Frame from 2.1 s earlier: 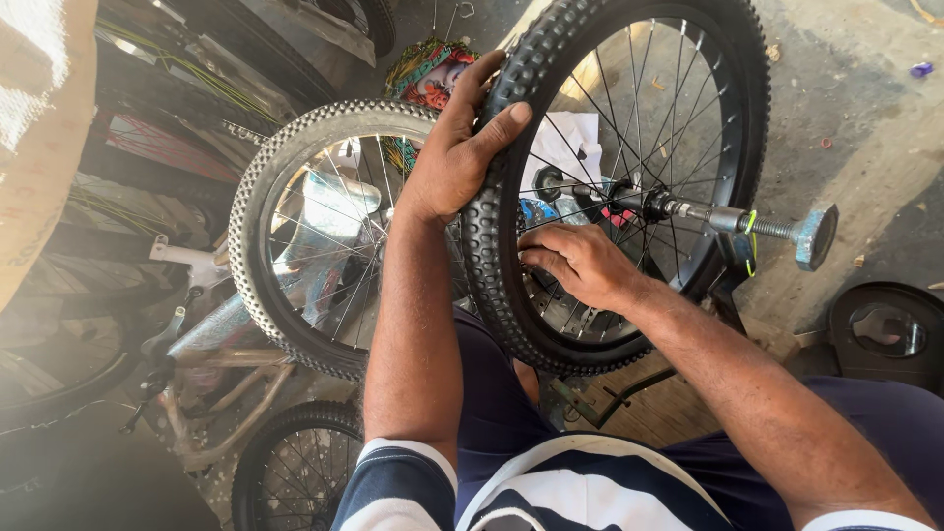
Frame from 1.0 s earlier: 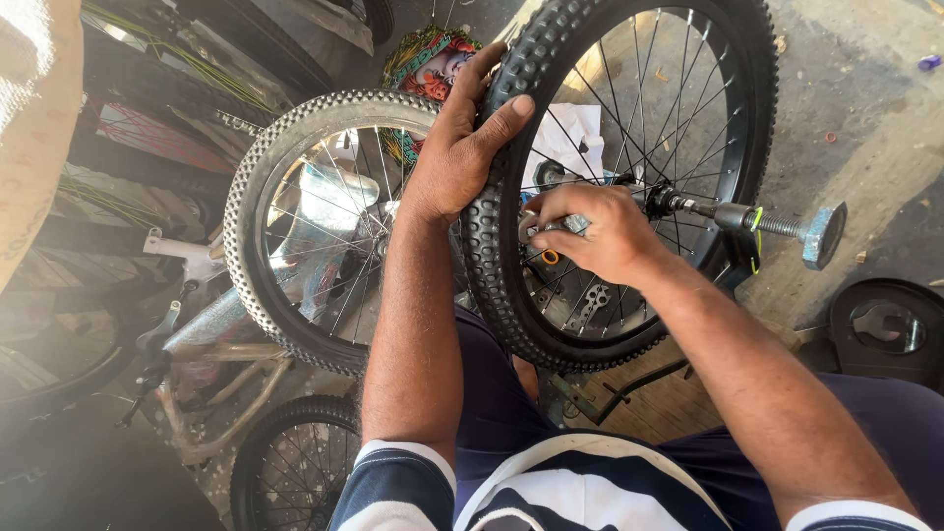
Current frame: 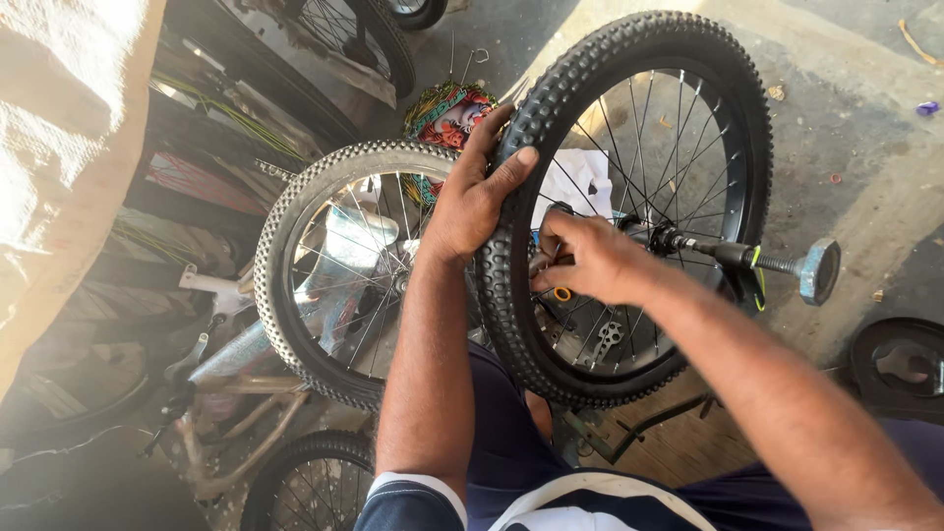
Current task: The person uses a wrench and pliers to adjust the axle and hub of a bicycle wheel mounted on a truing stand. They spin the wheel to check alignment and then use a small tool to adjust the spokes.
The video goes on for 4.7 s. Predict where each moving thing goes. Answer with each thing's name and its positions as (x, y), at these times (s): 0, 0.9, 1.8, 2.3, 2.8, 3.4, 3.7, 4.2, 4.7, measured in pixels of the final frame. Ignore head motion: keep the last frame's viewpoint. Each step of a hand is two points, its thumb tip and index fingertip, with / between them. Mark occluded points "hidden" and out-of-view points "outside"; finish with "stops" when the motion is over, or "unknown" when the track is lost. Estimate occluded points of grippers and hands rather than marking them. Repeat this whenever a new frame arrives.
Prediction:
small round metal spoke wrench: (546, 263) (538, 281) (561, 260) hidden hidden (550, 226) (552, 258) (551, 241) (547, 243)
left hand: (532, 154)/(512, 106) (528, 155)/(508, 111) (533, 167)/(507, 122) (534, 169)/(509, 126) (491, 143)/(512, 133) (527, 227)/(547, 213) (543, 232)/(558, 217) (554, 246)/(563, 229) (559, 253)/(560, 232)
right hand: (539, 275)/(547, 251) (535, 280)/(537, 265) (548, 276)/(561, 242) (539, 257)/(531, 230) (537, 241)/(544, 236) (535, 240)/(543, 234) (528, 265)/(534, 220) (536, 256)/(537, 224) (540, 251)/(539, 223)

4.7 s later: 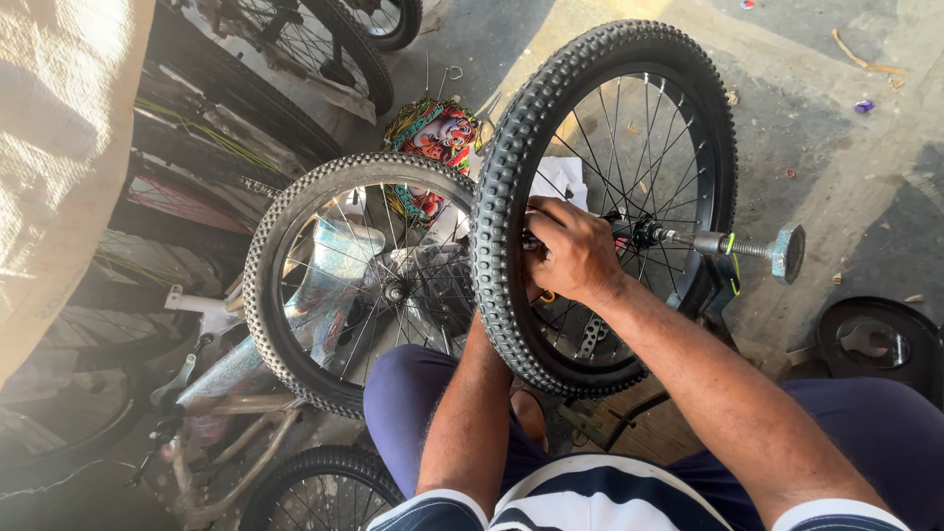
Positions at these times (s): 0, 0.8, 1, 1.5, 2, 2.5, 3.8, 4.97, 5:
left hand: (545, 251)/(545, 231) (554, 257)/(545, 233) (549, 253)/(545, 233) (545, 248)/(550, 232) (524, 227)/(544, 221) (513, 170)/(497, 133) (507, 212)/(490, 184) stops
right hand: (527, 246)/(524, 219) (531, 231)/(542, 222) (530, 239)/(531, 214) (526, 228)/(531, 214) (529, 234)/(532, 211) (530, 261)/(529, 239) (532, 255)/(534, 236) (526, 261)/(522, 242) (525, 261)/(520, 245)

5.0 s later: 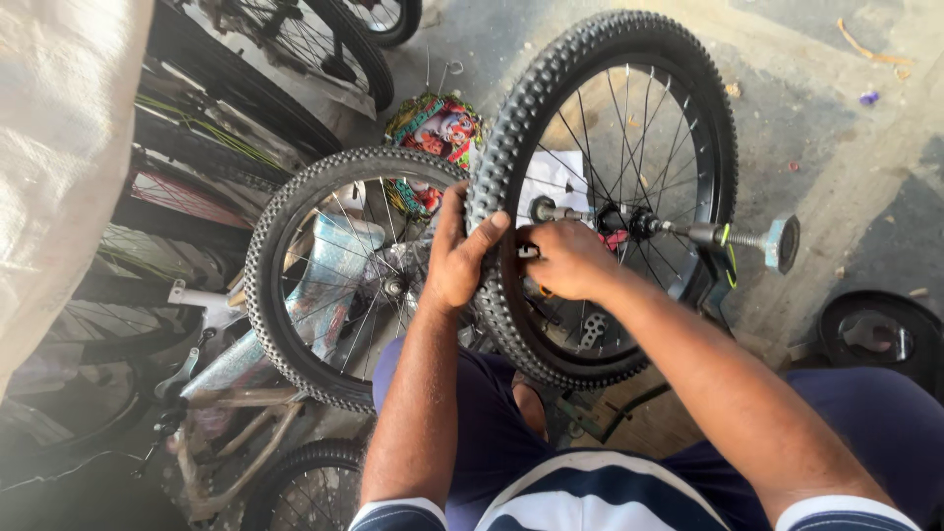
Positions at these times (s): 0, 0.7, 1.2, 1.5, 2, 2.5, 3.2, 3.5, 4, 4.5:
small round metal spoke wrench: (528, 251) (532, 254) (545, 249) (535, 226) (536, 252) (532, 250) (529, 240) (511, 246) (524, 244) (536, 238)
left hand: (503, 217)/(486, 184) (515, 185)/(493, 141) (509, 197)/(486, 152) (511, 196)/(487, 151) (506, 198)/(487, 154) (508, 202)/(485, 157) (495, 258)/(441, 191) (563, 331)/(549, 284) (530, 433)/(531, 408) outside
right hand: (527, 266)/(522, 250) (527, 254)/(527, 250) (552, 253)/(550, 240) (534, 237)/(531, 225) (524, 251)/(531, 240) (527, 259)/(518, 235) (519, 237)/(523, 219) (501, 250)/(511, 234) (510, 244)/(524, 230) (520, 240)/(535, 231)

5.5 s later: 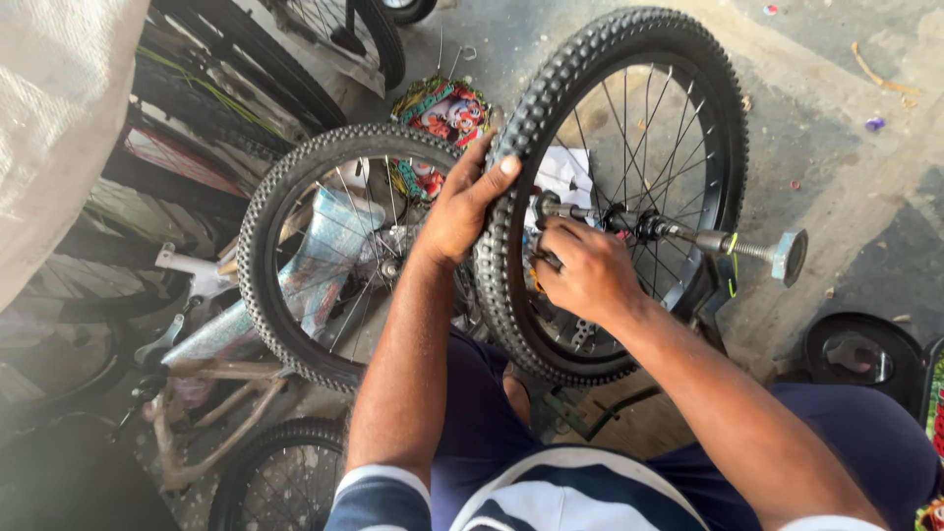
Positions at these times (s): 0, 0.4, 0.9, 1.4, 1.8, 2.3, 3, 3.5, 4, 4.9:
small round metal spoke wrench: (543, 254) (543, 210) (551, 224) (546, 217) (542, 224) (543, 222) (541, 207) (540, 196) (534, 213) (545, 198)
left hand: (510, 163)/(508, 127) (517, 170)/(510, 136) (515, 168)/(511, 133) (520, 171)/(513, 135) (517, 173)/(511, 134) (518, 173)/(512, 132) (514, 176)/(510, 135) (491, 172)/(515, 166) (514, 190)/(531, 184) (518, 196)/(538, 194)
right hand: (540, 254)/(546, 249) (548, 215)/(546, 203) (539, 229)/(546, 215) (537, 233)/(529, 212) (542, 223)/(546, 212) (540, 233)/(544, 203) (544, 196)/(536, 167) (536, 190)/(542, 183) (531, 220)/(541, 185) (548, 212)/(547, 183)

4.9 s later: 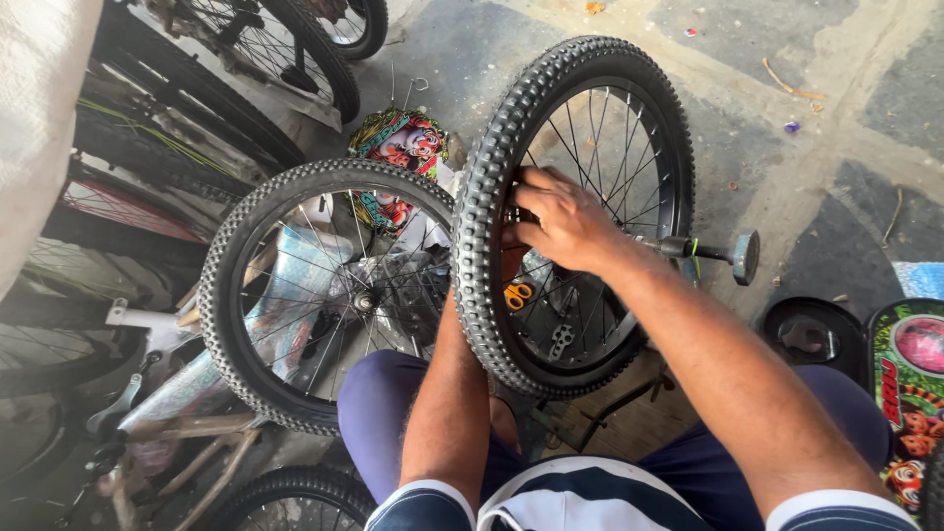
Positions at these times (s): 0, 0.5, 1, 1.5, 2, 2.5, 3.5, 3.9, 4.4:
black bicycle wheel with knobby tire: (574, 221) (575, 224) (584, 217) (580, 220) (585, 224) (590, 218) stops
small round metal spoke wrench: (515, 215) (517, 221) (520, 219) (519, 218) (518, 225) (539, 254) (529, 244) stops
left hand: (488, 219)/(506, 215) (487, 217)/(507, 215) (493, 222)/(514, 222) (492, 216)/(513, 219) (492, 176)/(484, 140) (497, 217)/(491, 182) (503, 210)/(498, 189) stops
right hand: (519, 229)/(515, 202) (518, 240)/(514, 207) (516, 218)/(515, 201) (510, 237)/(509, 207) (527, 227)/(517, 219) (524, 274)/(534, 253) (523, 249)/(526, 243) (519, 256)/(517, 241) (528, 245)/(525, 239)

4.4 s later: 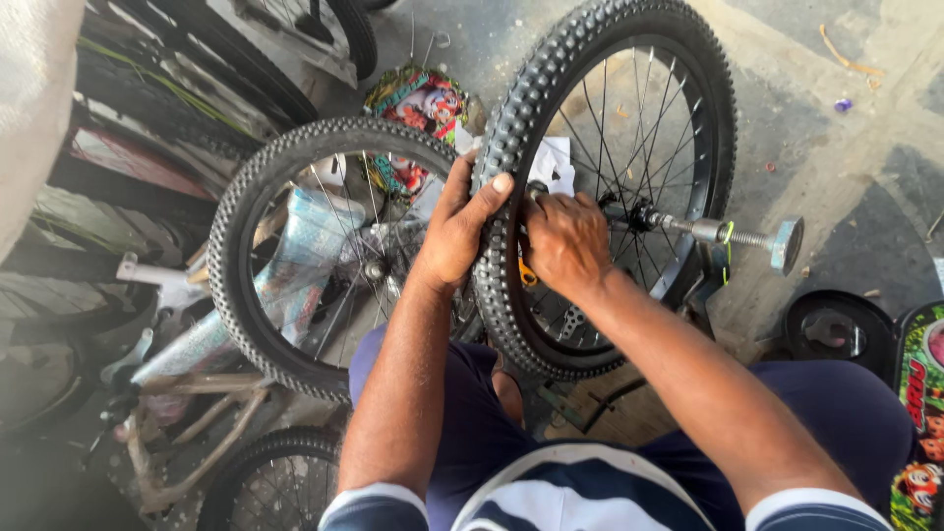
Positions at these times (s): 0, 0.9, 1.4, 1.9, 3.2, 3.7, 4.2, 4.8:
black bicycle wheel with knobby tire: (606, 195) (597, 199) (593, 200) (597, 197) (596, 198) (596, 197) (594, 209) (597, 202)
small round metal spoke wrench: (528, 218) (523, 220) (536, 228) (525, 218) (524, 220) (518, 219) (531, 242) (528, 226)
left hand: (503, 183)/(500, 153) (499, 180)/(498, 152) (504, 183)/(489, 137) (505, 185)/(490, 141) stops
right hand: (533, 220)/(531, 214) (523, 237)/(529, 225) (529, 249)/(541, 239) (514, 225)/(513, 208) (519, 235)/(525, 216) (523, 213)/(504, 211) (510, 245)/(511, 226) (529, 245)/(535, 227)

